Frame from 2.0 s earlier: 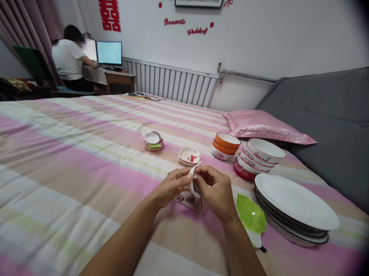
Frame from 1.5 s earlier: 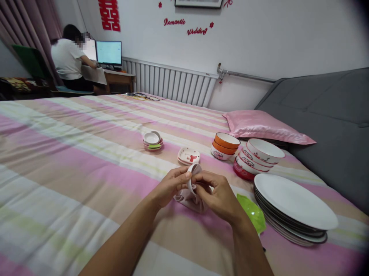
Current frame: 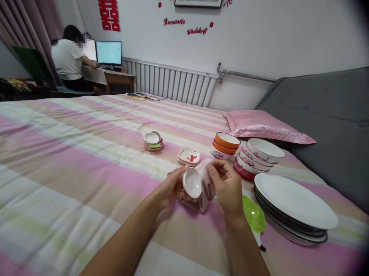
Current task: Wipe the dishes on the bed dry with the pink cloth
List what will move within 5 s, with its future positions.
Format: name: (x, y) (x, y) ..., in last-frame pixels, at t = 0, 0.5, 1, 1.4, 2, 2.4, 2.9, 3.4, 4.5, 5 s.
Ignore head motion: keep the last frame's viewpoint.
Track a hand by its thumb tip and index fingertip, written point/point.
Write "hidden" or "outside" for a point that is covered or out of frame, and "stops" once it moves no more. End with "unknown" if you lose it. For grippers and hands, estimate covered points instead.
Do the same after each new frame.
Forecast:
small white dish: (193, 182) (190, 185) (188, 175) (174, 166) (174, 159) (185, 161) (197, 161) (187, 151) (185, 155) (185, 155)
pink cloth: (203, 186) (194, 200) (196, 196) (187, 192) (185, 190) (186, 192) (186, 192) (186, 192) (181, 186) (184, 198)
left hand: (189, 166)/(199, 184) (190, 166)/(198, 182) (185, 164)/(191, 171) (171, 161)/(173, 163) (174, 162)/(172, 159) (186, 165)/(181, 161) (182, 164)/(181, 170) (176, 164)/(175, 168) (166, 167)/(164, 163) (159, 201)/(159, 187)
right hand: (208, 166)/(210, 165) (195, 175)/(190, 172) (200, 174)/(199, 173) (196, 185)/(192, 184) (192, 186)/(190, 185) (191, 178)/(190, 163) (198, 172)/(195, 168) (190, 159)/(189, 156) (183, 178)/(188, 173) (186, 211)/(189, 202)

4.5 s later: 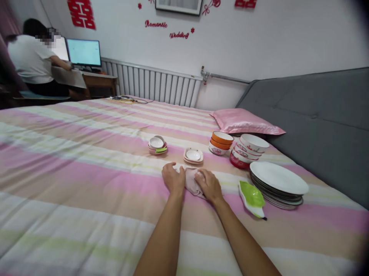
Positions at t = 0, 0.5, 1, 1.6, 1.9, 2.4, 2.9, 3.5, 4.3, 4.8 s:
pink cloth: (193, 182) (199, 192) (219, 226) (217, 225) (217, 225) (215, 224) (214, 217) (217, 211) (218, 214) (219, 214)
left hand: (180, 167)/(176, 164) (182, 197)/(178, 186) outside/(169, 236) outside/(159, 245) outside/(159, 245) unknown
right hand: (198, 174)/(200, 169) (208, 201)/(207, 194) (237, 255)/(234, 241) (221, 263)/(231, 233) (220, 263)/(230, 233) (217, 258)/(227, 231) (218, 236)/(221, 224) (229, 230)/(229, 217) (229, 233)/(231, 230) (227, 228)/(228, 224)

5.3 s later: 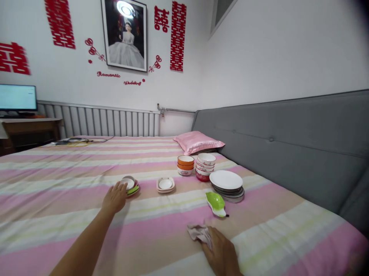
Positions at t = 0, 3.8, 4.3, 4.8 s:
right hand: (207, 242)/(204, 232) (207, 239)/(209, 238) stops

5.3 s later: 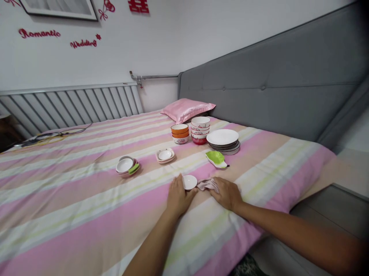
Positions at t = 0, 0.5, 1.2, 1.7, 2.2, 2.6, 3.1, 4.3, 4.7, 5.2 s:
small white dish: (189, 182) (186, 181) (176, 174) (168, 153) (171, 163) (165, 165) (165, 167) (176, 170) (174, 170) (173, 170)
pink cloth: (208, 185) (206, 184) (208, 182) (207, 183) (192, 160) (185, 155) (180, 160) (180, 154) (182, 168) (186, 169)
left hand: (196, 190)/(181, 175) (195, 186)/(180, 169) (186, 175)/(169, 166) (179, 153)/(160, 151) (177, 158)/(163, 158) (171, 159)/(159, 161) (172, 159)/(162, 163) (167, 163)/(172, 160) (168, 161)/(174, 158) (176, 158)/(175, 157)
right hand: (212, 189)/(214, 187) (212, 188)/(213, 186) (212, 186)/(214, 185) (212, 187)/(212, 185) (190, 150)/(191, 159) (191, 151)/(185, 149) (183, 162)/(180, 158) (177, 149)/(177, 151) (178, 158)/(182, 163) (183, 162)/(184, 162)

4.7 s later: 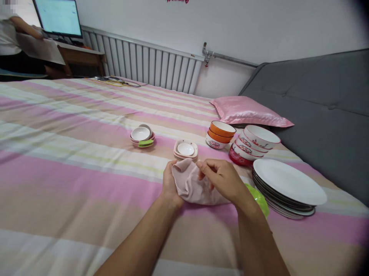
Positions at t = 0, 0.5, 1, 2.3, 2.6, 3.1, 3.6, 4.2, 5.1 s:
small white dish: (184, 173) (182, 172) (179, 170) (186, 167) (188, 173) (203, 190) (189, 175) (192, 180) (189, 176)
pink cloth: (195, 184) (199, 186) (201, 168) (199, 184) (209, 170) (227, 160) (213, 177) (205, 184) (206, 188)
left hand: (182, 159)/(193, 161) (194, 162)/(195, 160) (185, 159)/(183, 157) (197, 170)/(196, 159) (192, 161)/(196, 160) (211, 174)/(215, 171) (182, 155)/(193, 159) (188, 155)/(198, 157) (180, 151)/(193, 157)
right hand: (197, 165)/(199, 175) (202, 173)/(203, 173) (209, 160)/(209, 159) (201, 164)/(197, 164) (223, 149)/(220, 151) (254, 148)/(247, 147) (216, 150)/(214, 151) (191, 168)/(191, 154) (193, 165)/(188, 159)

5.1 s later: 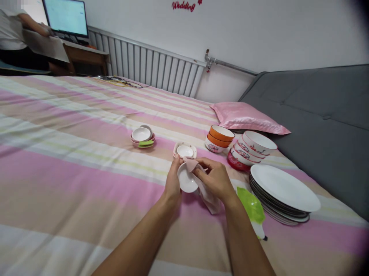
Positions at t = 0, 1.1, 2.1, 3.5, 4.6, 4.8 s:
small white dish: (188, 177) (190, 181) (181, 172) (179, 170) (186, 168) (191, 167)
pink cloth: (205, 190) (206, 196) (198, 197) (198, 198) (196, 193) (200, 191)
left hand: (181, 153)/(193, 159) (185, 155)/(196, 159) (174, 155)/(181, 162) (172, 155)/(179, 162) (190, 160)/(192, 157) (192, 165)/(195, 162)
right hand: (193, 167)/(188, 161) (192, 171)/(188, 171) (186, 185)/(193, 183) (186, 174)/(180, 169) (190, 162)/(187, 161) (199, 159)/(195, 161)

